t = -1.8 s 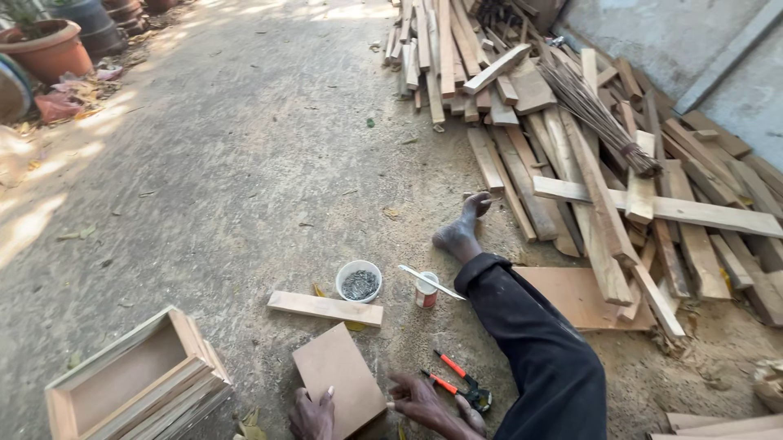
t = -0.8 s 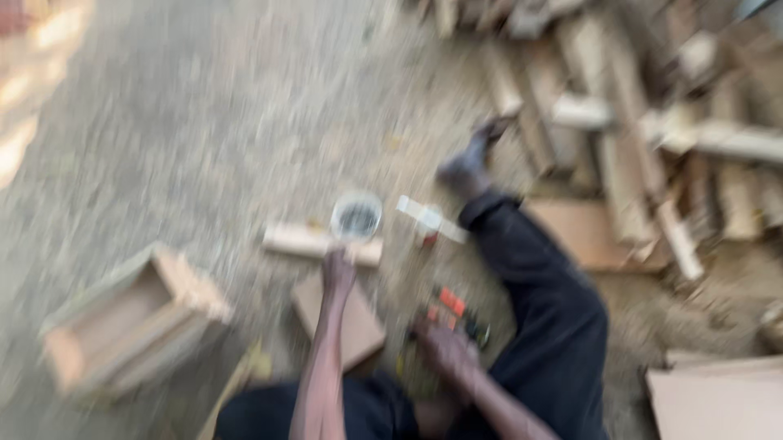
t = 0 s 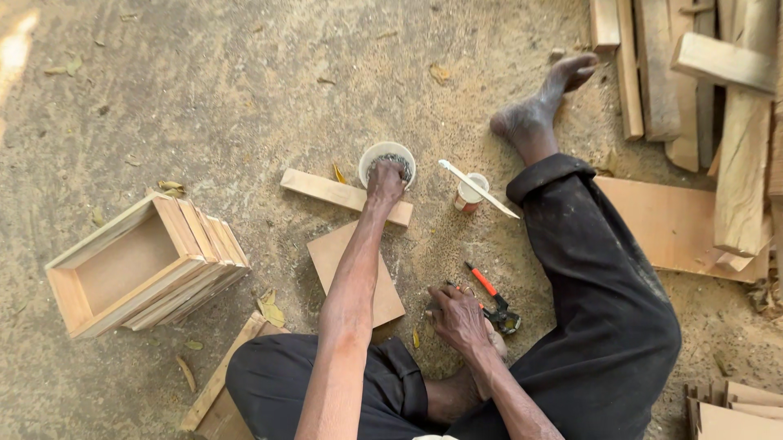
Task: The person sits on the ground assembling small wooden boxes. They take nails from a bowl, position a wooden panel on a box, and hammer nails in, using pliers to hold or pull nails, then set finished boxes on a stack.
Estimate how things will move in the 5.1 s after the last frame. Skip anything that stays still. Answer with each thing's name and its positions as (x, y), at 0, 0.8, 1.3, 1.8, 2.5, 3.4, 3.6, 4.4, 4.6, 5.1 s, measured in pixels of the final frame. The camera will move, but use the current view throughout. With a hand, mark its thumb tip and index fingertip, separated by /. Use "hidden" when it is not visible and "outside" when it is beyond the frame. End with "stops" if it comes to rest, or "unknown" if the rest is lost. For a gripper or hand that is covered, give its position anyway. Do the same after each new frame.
left hand: (396, 172)/(410, 167) (375, 201)/(379, 195) (354, 285)/(360, 285) (346, 323)/(350, 317) (357, 316)/(361, 312) (351, 264)/(353, 264) (355, 254)/(355, 249) (365, 260)/(364, 254) (365, 257)/(365, 253) (361, 259)/(358, 254)
right hand: (435, 315)/(433, 293) (430, 328)/(426, 306) (433, 330)/(427, 308) (435, 343)/(427, 319) (429, 348)/(425, 325) (383, 276)/(387, 247) (383, 270)/(383, 234) (452, 355)/(449, 326) (449, 368)/(443, 333) (449, 381)/(440, 342)

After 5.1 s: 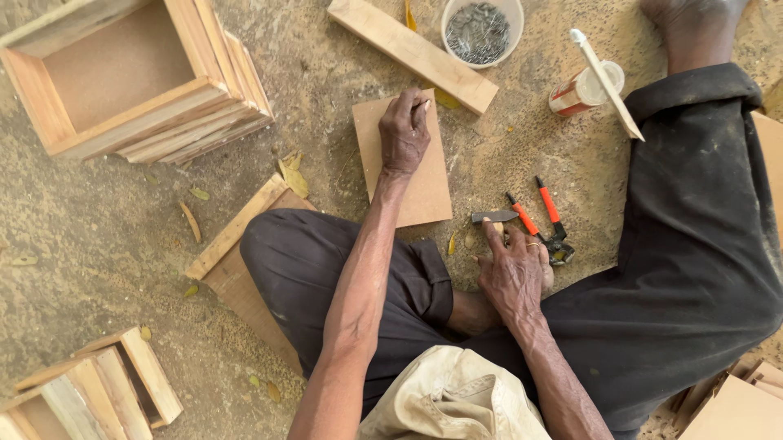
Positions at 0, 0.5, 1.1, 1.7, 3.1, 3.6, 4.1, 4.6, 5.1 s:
hammer with wooden handle: (499, 242) (499, 242) (499, 242) (499, 242) (499, 242) (499, 242) (500, 243) (506, 227) (483, 126)
left hand: (423, 101)/(421, 93) (484, 28)/(496, 22) outside/(485, 18) (485, 4)/(493, 16) (422, 102)/(422, 96) (426, 101)/(425, 94) (428, 101)/(423, 88) (429, 101)/(423, 86) (427, 99)/(421, 81)
right hand: (484, 262)/(489, 221) (483, 240)/(492, 203) (485, 236)/(492, 202) (484, 234)/(491, 202) (449, 125)/(464, 80) (453, 122)/(464, 77) (490, 252)/(505, 206) (498, 243)/(522, 199) (488, 162)/(503, 113)

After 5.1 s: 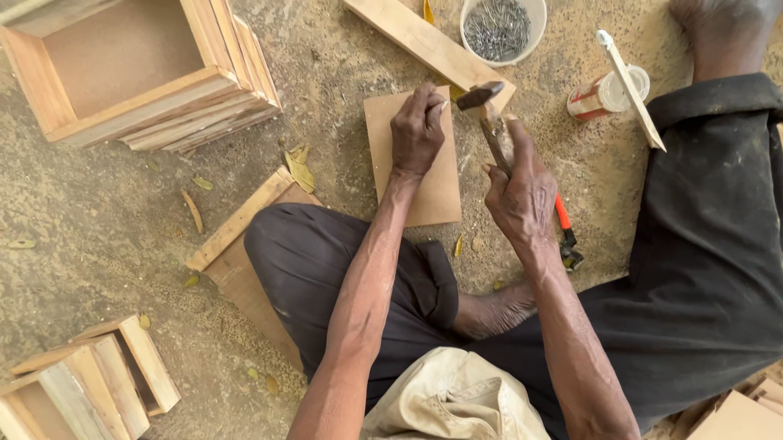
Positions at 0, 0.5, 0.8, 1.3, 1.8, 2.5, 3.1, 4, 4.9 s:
hammer with wooden handle: (494, 132) (483, 115) (479, 117) (486, 117) (479, 119) (469, 122) (471, 121) (470, 117) (483, 117)
left hand: (440, 100)/(434, 81) (441, 103)/(435, 89) (440, 103)/(437, 97) (461, 126)/(432, 84) (455, 123)/(438, 84) (463, 121)/(439, 87) (462, 120)/(438, 86) (457, 115)/(439, 79) (464, 119)/(437, 82)
right hand: (497, 167)/(516, 121) (487, 148)/(494, 113) (483, 150)/(485, 115) (499, 157)/(497, 118) (485, 143)/(491, 115) (487, 158)/(480, 125) (485, 154)/(478, 128) (486, 158)/(475, 129) (489, 153)/(487, 120)

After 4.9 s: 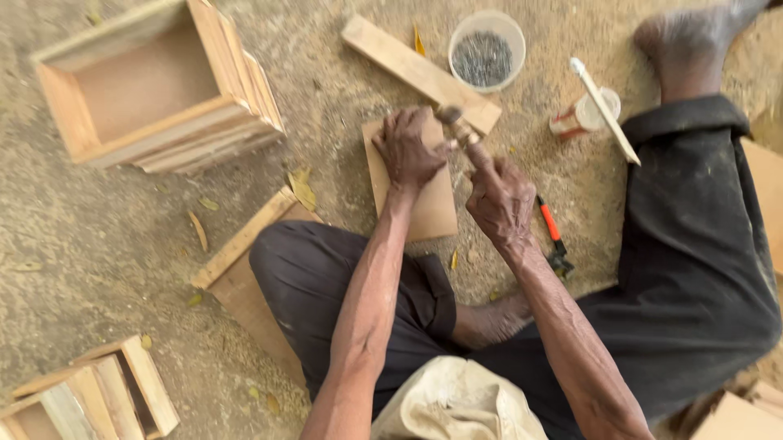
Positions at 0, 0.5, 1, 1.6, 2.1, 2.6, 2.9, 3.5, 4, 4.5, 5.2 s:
small wooden box with brown panel base: (410, 176) (412, 177) (410, 179) (399, 183) (388, 187) (377, 189) (388, 158) (398, 104) (393, 106) (392, 91) (389, 76)
hammer with wooden handle: (467, 139) (462, 145) (498, 182) (478, 203) (490, 227) (490, 227) (490, 227) (490, 227) (487, 210) (484, 194) (499, 143)
left hand: (452, 143)/(427, 110) (455, 143)/(421, 96) (441, 139)/(416, 110) (420, 143)/(399, 110) (400, 155)/(384, 110) (383, 149)/(382, 126) (368, 164)/(360, 149) (398, 120)/(378, 100) (438, 102)/(401, 70) (431, 95)/(408, 56) (428, 51)/(409, 22)
right hand: (476, 172)/(472, 142) (479, 180)/(462, 149) (489, 205)/(507, 172) (466, 223)/(490, 191) (455, 171)/(449, 111) (407, 156)/(388, 121) (438, 126)/(439, 110) (428, 142)/(449, 139) (460, 173)/(469, 141) (487, 226)/(489, 205) (484, 190)/(501, 147)

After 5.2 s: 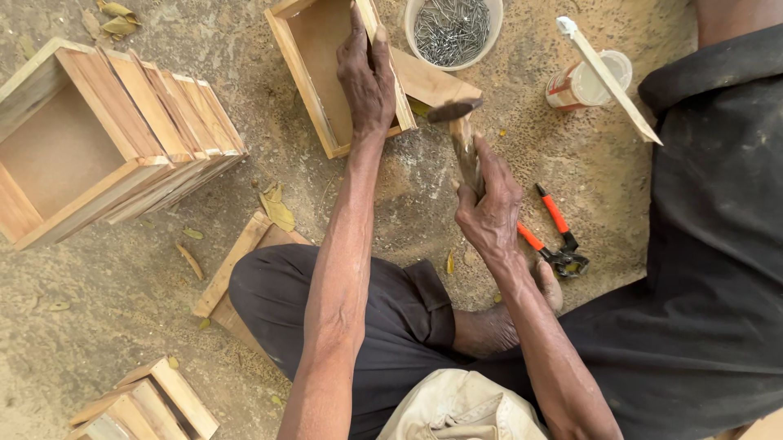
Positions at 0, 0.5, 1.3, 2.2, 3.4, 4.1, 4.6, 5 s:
small wooden box with brown panel base: (339, 71) (339, 67) (338, 65) (335, 61) (331, 60) (332, 59) (336, 64) (328, 109)
hammer with wooden handle: (465, 147) (441, 129) (443, 129) (439, 132) (431, 137) (430, 142) (474, 183) (476, 190)
left hand: (381, 28)/outside (381, 17)/outside (378, 19)/outside (374, 20)/outside (372, 25)/outside (375, 20)/outside (388, 38)/outside (323, 98)/(304, 72)
right hand: (468, 186)/(482, 136) (456, 170)/(453, 131) (449, 165)/(451, 136) (447, 175)/(444, 138) (445, 177)/(438, 140) (446, 179)/(435, 140) (478, 204)/(479, 163) (472, 207)/(476, 161)

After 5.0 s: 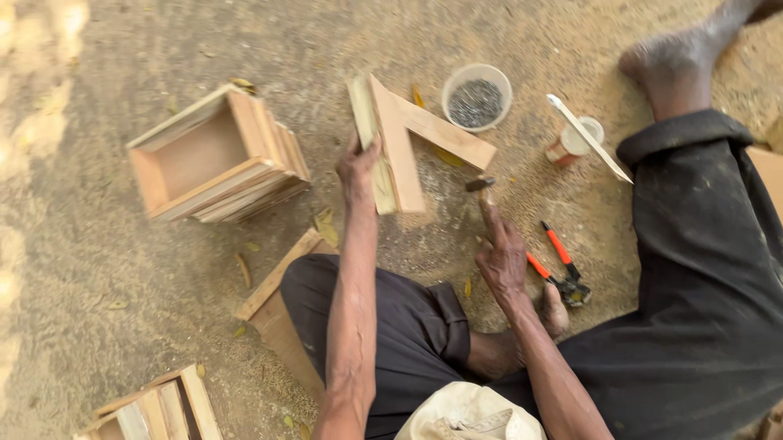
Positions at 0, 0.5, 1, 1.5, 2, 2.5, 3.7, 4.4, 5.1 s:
small wooden box with brown panel base: (384, 147) (410, 200) (407, 210) (414, 210) stops
hammer with wooden handle: (488, 210) (487, 240) (513, 239) (551, 246) (550, 259) stops
orange-handled pliers: (559, 268) (559, 268) (559, 268) (559, 268) (550, 261) (552, 238) (398, 261) (399, 251) (401, 240)
left hand: (379, 143)/(366, 128) (384, 190)/(393, 170) (395, 204)/(392, 190) (386, 197)/(384, 182) (396, 211)/(385, 195) (403, 237)/(400, 221) (393, 250)/(392, 251) (411, 249)/(414, 238) (415, 220)/(427, 223)
right hand: (486, 243)/(490, 202) (504, 263)/(502, 227) (545, 259)/(541, 234) (567, 263)/(576, 242) (558, 253)/(558, 248) (550, 240)/(551, 238) (413, 248)/(409, 244) (371, 259)/(381, 253) (387, 217)/(396, 211)

